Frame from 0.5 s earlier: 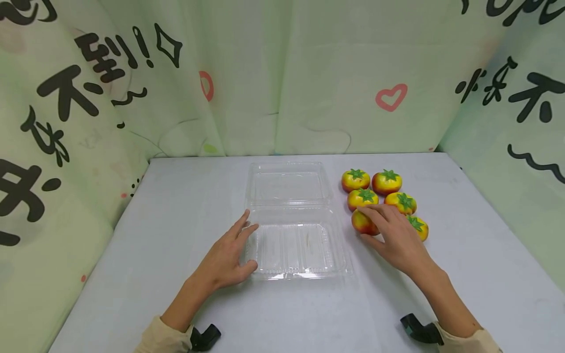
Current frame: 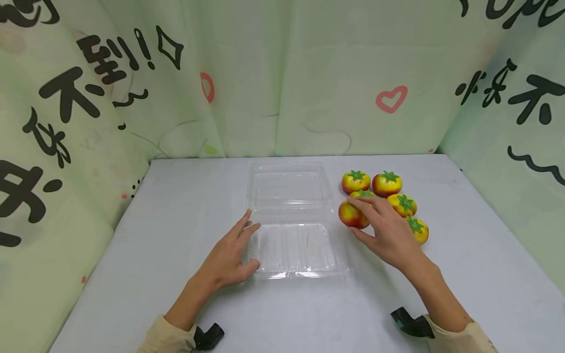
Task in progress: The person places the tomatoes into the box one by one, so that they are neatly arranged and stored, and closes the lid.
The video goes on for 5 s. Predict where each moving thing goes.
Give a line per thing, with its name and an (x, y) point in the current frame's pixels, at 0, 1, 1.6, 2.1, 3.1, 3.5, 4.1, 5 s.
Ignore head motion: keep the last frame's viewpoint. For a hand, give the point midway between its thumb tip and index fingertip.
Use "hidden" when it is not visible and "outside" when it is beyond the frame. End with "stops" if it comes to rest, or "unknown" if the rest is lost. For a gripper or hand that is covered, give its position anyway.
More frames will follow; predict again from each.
red and yellow tomato: (355, 214) (326, 207) (311, 209) (299, 215) (284, 220) (279, 221) (273, 222) (271, 224)
right hand: (355, 217) (330, 209) (313, 211) (302, 215) (287, 219) (282, 219) (276, 218) (286, 215)

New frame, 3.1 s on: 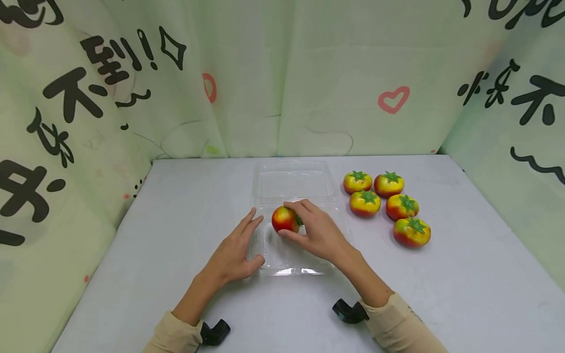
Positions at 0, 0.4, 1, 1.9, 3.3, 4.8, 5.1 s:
red and yellow tomato: (286, 221) (281, 221) (275, 222) stops
right hand: (289, 219) (284, 219) (278, 219) (287, 215) (321, 192) (358, 182) (362, 187)

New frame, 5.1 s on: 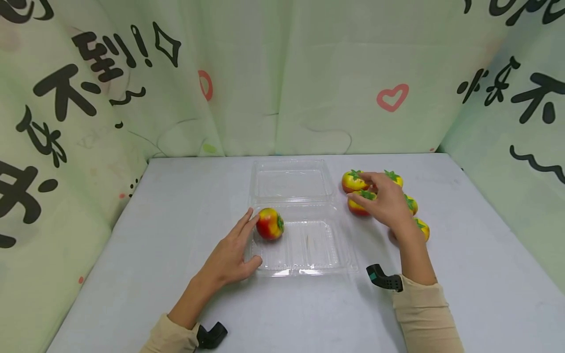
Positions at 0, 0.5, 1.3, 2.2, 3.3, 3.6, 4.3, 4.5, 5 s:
red and yellow tomato: (362, 203) (362, 203) (366, 200) (362, 195) (340, 194) (333, 196) (325, 207) (323, 210) (309, 223)
right hand: (360, 186) (361, 195) (365, 198) (362, 193) (341, 191) (335, 194) (327, 205) (325, 209) (312, 222)

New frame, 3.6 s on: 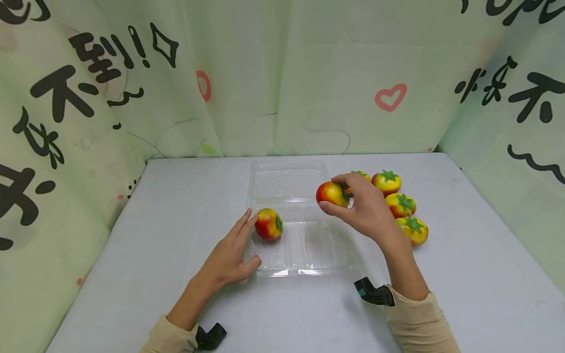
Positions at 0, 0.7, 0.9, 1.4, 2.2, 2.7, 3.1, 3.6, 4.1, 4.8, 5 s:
red and yellow tomato: (332, 196) (324, 207) (322, 210) (308, 223) (283, 247) (276, 252) stops
right hand: (334, 194) (326, 206) (324, 209) (311, 222) (285, 244) (278, 247) (277, 249) (284, 242) (298, 229) (312, 213) (317, 209)

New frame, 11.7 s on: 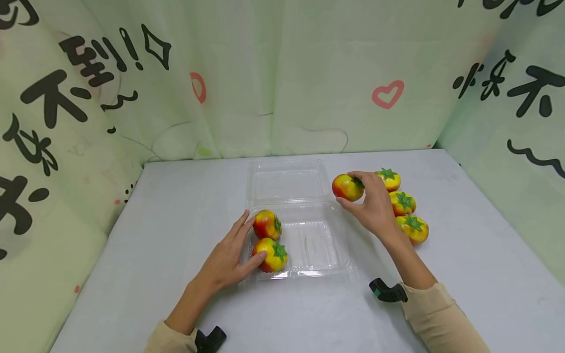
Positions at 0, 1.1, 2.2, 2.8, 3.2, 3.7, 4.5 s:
red and yellow tomato: (348, 187) (326, 193) (302, 211) (299, 217) stops
right hand: (351, 187) (329, 194) (306, 211) stops

